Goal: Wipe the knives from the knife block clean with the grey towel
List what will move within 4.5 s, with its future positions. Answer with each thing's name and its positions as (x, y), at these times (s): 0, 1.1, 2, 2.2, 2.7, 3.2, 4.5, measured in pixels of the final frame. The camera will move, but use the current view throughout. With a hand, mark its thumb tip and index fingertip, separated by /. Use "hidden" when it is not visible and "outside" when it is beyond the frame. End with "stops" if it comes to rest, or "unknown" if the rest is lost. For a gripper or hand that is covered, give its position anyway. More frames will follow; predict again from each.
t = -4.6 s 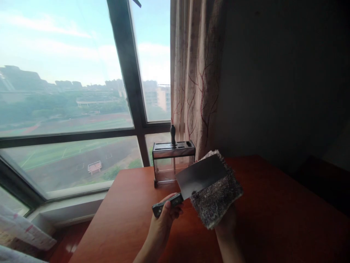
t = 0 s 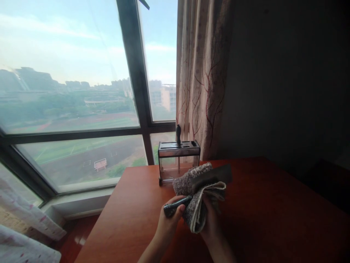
cleaver with black handle: (199, 188) (195, 185) (201, 188) (200, 188) (197, 187) (204, 192) (178, 185)
grey towel: (200, 197) (196, 200) (199, 200) (197, 201) (201, 198) (234, 194) (211, 194)
left hand: (184, 205)/(185, 199) (185, 206)/(186, 200) (188, 208)/(189, 200) (181, 207)/(183, 199) (182, 203)/(184, 195) (186, 205)/(189, 199) (155, 187)/(160, 189)
right hand: (202, 194)/(193, 192) (195, 194)/(196, 190) (202, 196)/(197, 196) (195, 199)/(194, 196) (205, 191)/(199, 188) (238, 189)/(233, 183) (209, 189)/(208, 182)

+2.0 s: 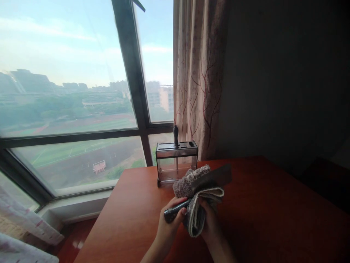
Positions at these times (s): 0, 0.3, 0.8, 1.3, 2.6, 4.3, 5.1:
cleaver with black handle: (199, 188) (199, 188) (196, 188) (202, 193) (176, 186) (165, 201) (162, 206)
grey towel: (198, 200) (196, 202) (199, 199) (233, 193) (210, 194) hidden (184, 210)
left hand: (187, 209)/(188, 201) (180, 208)/(181, 199) (181, 204)/(182, 196) (185, 206)/(188, 199) (153, 189)/(159, 190) (145, 189)/(149, 195) (150, 189)/(155, 196)
right hand: (200, 197)/(195, 196) (194, 200)/(193, 197) (203, 192)/(197, 188) (237, 188)/(232, 183) (207, 189)/(207, 182) unknown

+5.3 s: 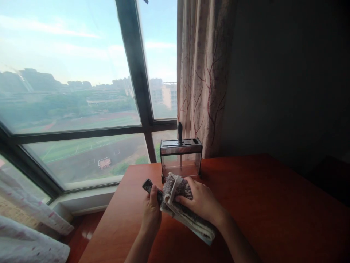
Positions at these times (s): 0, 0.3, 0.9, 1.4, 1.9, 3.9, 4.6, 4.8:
cleaver with black handle: (167, 205) (161, 202) (163, 210) (160, 204) (169, 222) (171, 203) (176, 218) (175, 218)
grey towel: (185, 206) (185, 211) (182, 214) (190, 227) (180, 217) (203, 209) (189, 204) (185, 203)
left hand: (155, 186)/(162, 194) (142, 184)/(149, 191) (147, 186)/(155, 195) (135, 184)/(144, 191) (150, 182)/(158, 194) (147, 175)/(153, 183) (162, 169)/(166, 181) (167, 169)/(169, 178)
right hand: (179, 198)/(182, 186) (178, 204)/(183, 192) (174, 203)/(181, 199) (183, 214)/(186, 209) (174, 204)/(179, 199) (204, 185)/(202, 191) (184, 192)/(181, 185) (179, 196)/(177, 180)

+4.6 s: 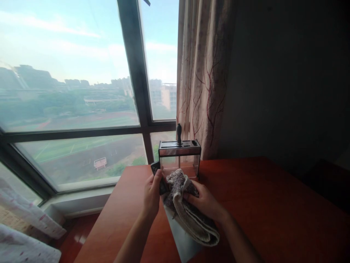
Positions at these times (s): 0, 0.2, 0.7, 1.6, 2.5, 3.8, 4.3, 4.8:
cleaver with black handle: (174, 221) (173, 222) (170, 231) (168, 225) (162, 224) (180, 185) (192, 181) (200, 185)
grey towel: (187, 207) (183, 206) (180, 212) (181, 209) (177, 218) hidden (219, 194) (207, 192)
left hand: (160, 171)/(164, 183) (165, 171)/(167, 180) (164, 173)/(166, 181) (157, 173)/(161, 183) (152, 173)/(157, 182) (157, 183)/(164, 189) (170, 191)/(176, 191) (191, 205)/(188, 208)
right hand: (182, 195)/(179, 187) (178, 198)/(175, 182) (176, 209)/(174, 191) (177, 197)/(176, 188) (173, 199)/(172, 188) unknown

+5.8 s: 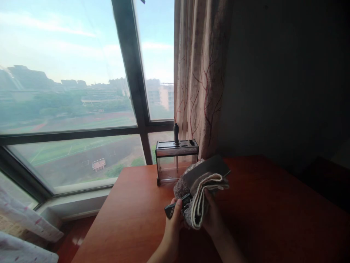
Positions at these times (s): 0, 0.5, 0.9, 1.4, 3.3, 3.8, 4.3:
cleaver with black handle: (195, 185) (194, 185) (183, 180) (164, 194) (199, 183) (198, 185) (201, 182)
grey towel: (200, 195) (226, 184) (200, 181) (187, 191) (212, 201) (227, 189) (211, 193)
right hand: (204, 190)/(199, 188) (226, 182)/(225, 177) (202, 197)/(207, 178) (190, 206)/(180, 186) (218, 193)/(207, 194) (234, 186)/(228, 182) (218, 189)/(210, 188)

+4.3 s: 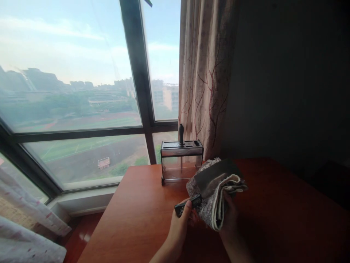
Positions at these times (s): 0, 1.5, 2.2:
cleaver with black handle: (206, 183) (206, 192) (210, 192)
grey towel: (216, 194) (211, 193) (228, 190)
left hand: (191, 201)/(196, 207) (196, 207)/(194, 195) (198, 210)/(194, 192)
right hand: (223, 191)/(215, 189) (215, 187)/(207, 187) (230, 185)/(226, 181)

